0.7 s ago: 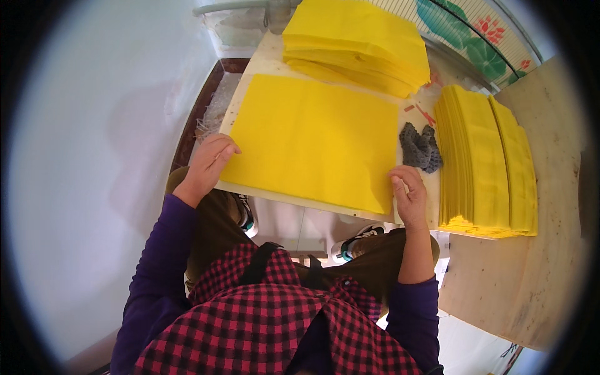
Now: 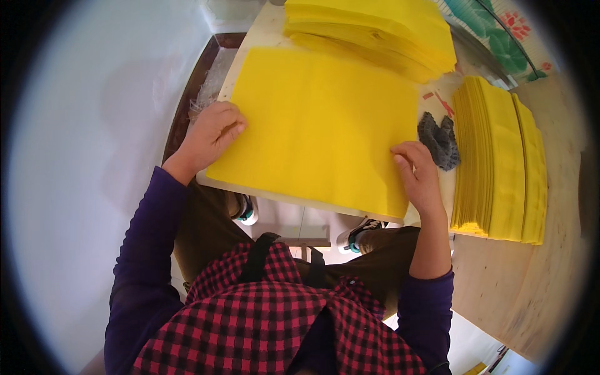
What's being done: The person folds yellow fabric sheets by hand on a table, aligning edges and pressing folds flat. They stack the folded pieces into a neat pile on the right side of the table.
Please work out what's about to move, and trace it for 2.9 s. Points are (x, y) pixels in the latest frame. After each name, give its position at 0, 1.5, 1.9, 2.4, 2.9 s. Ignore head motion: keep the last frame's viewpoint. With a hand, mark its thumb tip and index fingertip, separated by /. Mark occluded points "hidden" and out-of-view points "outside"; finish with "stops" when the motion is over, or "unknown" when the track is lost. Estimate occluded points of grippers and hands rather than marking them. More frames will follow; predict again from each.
left hand: (241, 121)/(242, 115) (229, 133)/(235, 125) (226, 127)/(235, 120) (225, 129)/(232, 120) (233, 128)/(237, 121)

